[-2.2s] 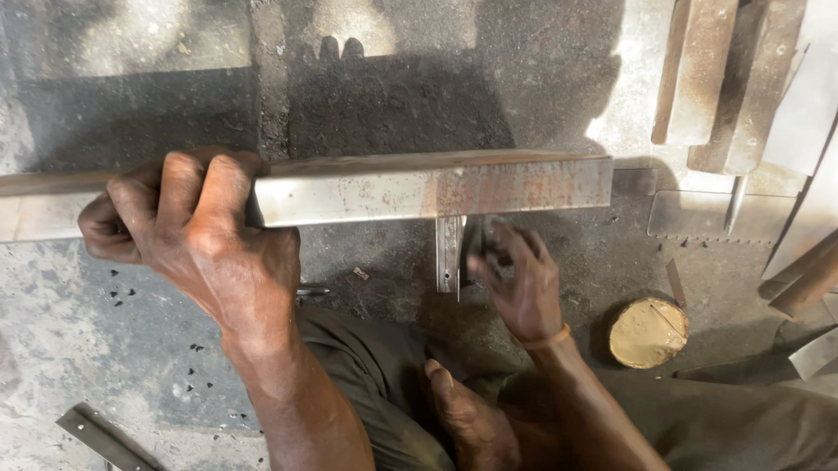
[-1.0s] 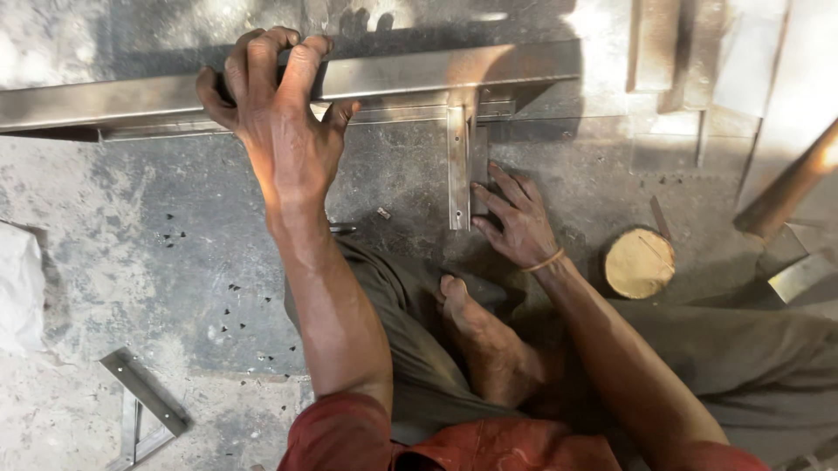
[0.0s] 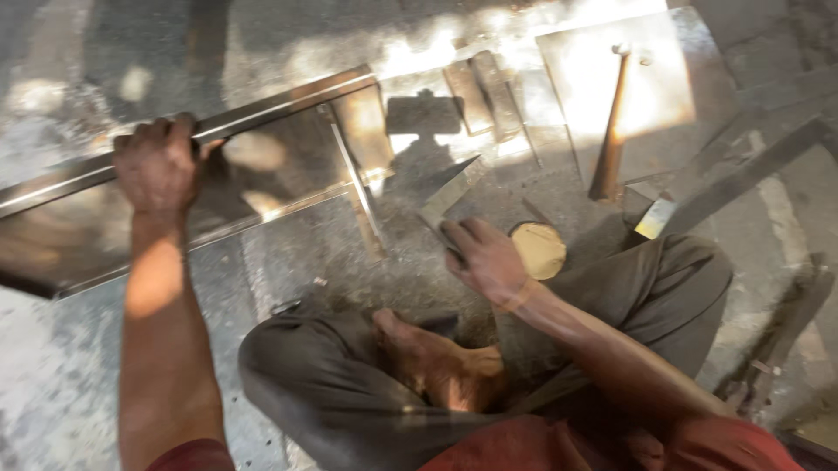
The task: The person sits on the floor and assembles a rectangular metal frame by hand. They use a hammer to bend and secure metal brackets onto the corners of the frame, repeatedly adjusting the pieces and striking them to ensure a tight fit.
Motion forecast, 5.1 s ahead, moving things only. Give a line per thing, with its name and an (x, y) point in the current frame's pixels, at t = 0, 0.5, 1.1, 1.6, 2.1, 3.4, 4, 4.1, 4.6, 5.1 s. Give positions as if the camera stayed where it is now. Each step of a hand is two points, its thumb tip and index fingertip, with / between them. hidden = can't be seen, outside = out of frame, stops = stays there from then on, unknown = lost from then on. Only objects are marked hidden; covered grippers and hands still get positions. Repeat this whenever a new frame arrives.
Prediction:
rectangular metal tray frame: (190, 183) (209, 125) (230, 121) (336, 97) (275, 148) (292, 158) (331, 157) (320, 163) (113, 403) (113, 403)
steel try square: (443, 199) (691, 113) (651, 137) stops
rectangular steel block: (467, 98) (467, 98) hidden hidden (460, 117) (559, 108) hidden hidden hidden hidden
longer steel block: (496, 94) (496, 94) hidden hidden (483, 101) (585, 95) hidden hidden hidden hidden
left hand: (211, 139)/(187, 133) (209, 102)/(191, 86) (215, 226)/(210, 204) (317, 180)/(323, 173) (349, 170)/(350, 163) (330, 199)/(334, 197) (366, 195)/(364, 184) (366, 199)/(363, 192) outside outside
right hand: (454, 250)/(453, 220) (663, 127)/(677, 111) (440, 58)/(445, 37) (499, 105)/(511, 76) (464, 158)/(477, 131) (561, 142)/(581, 98) (573, 97)/(600, 97) (535, 110)/(555, 104) (353, 270)/(357, 287) (361, 258)/(361, 276)

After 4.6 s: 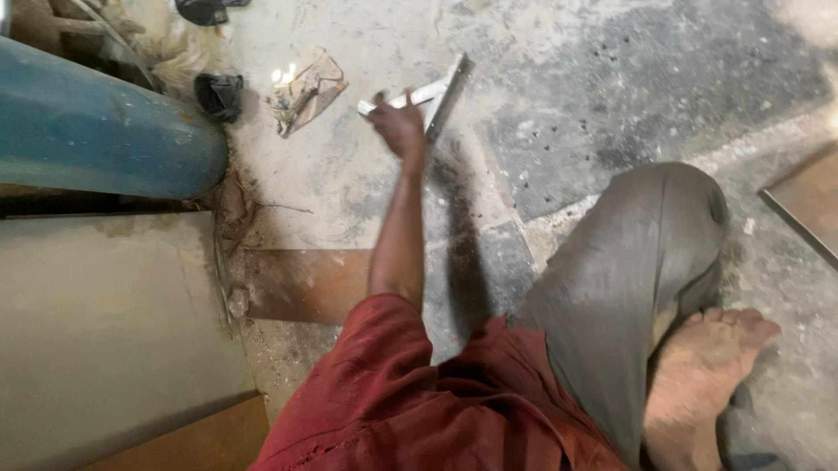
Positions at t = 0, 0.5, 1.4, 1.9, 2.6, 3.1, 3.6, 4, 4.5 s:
rectangular metal tray frame: (812, 203) (812, 203) (812, 203) outside outside outside outside outside outside
triangular metal bracket: (426, 96) (403, 74) hidden outside outside outside outside outside outside
left hand: (410, 88)/(379, 91) (406, 107)/(395, 101) outside outside/(825, 149) (782, 161)/(780, 136) (788, 145)/(808, 118) (788, 150)/(823, 113) (836, 205)/outside outside
right hand: (764, 339)/(722, 336) (790, 352)/(750, 346) outside outside (808, 253)/(827, 243) (776, 192)/(781, 188) (785, 191)/(785, 198) (767, 207)/(778, 197) outside

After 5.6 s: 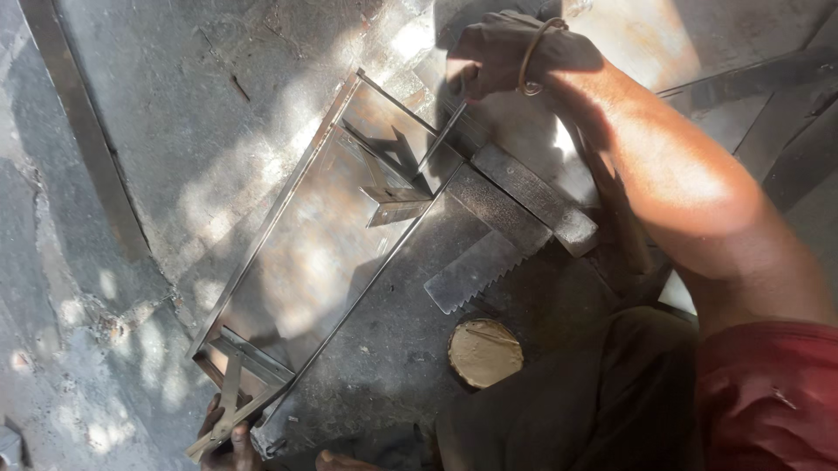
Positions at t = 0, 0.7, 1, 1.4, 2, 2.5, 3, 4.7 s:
rectangular metal tray frame: (327, 242) (335, 246) (322, 253) (368, 189) stops
triangular metal bracket: (238, 382) (238, 390) (233, 387) (258, 287) (224, 364) (215, 365) (229, 351) (231, 372)
thin metal scriber: (443, 135) (446, 158) (435, 158) (373, 195) (279, 250) (285, 254) (292, 258) hidden
left hand: (240, 420)/(221, 406) (242, 423)/(223, 406) (241, 420)/(221, 405) (284, 311)/(242, 301) (251, 386)/(231, 366) (243, 397)/(226, 372) (250, 383)/(245, 357) (267, 400)/(239, 382)
right hand: (475, 87)/(472, 71) (458, 147)/(443, 150) (447, 126)/(451, 122) (364, 148)/(366, 143) (254, 274)/(256, 259) (262, 269)/(263, 262) (269, 272)/(269, 265) unknown

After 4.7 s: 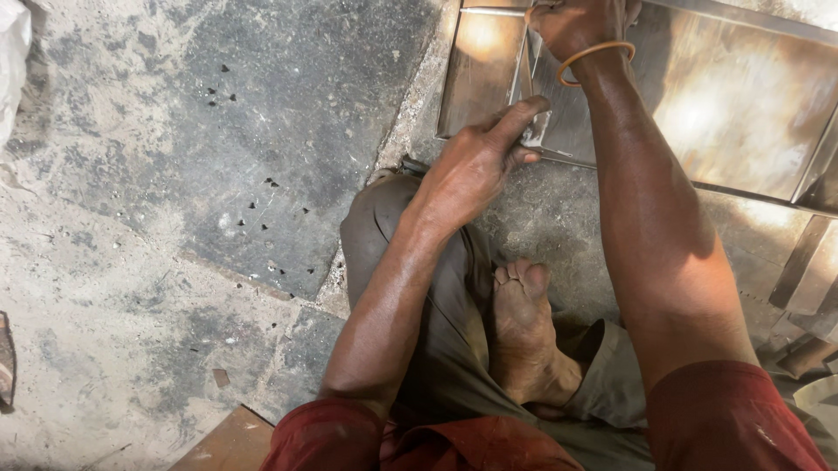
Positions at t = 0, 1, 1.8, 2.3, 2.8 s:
thin metal scriber: hidden (500, 11) (501, 11) (503, 11) (620, 12)

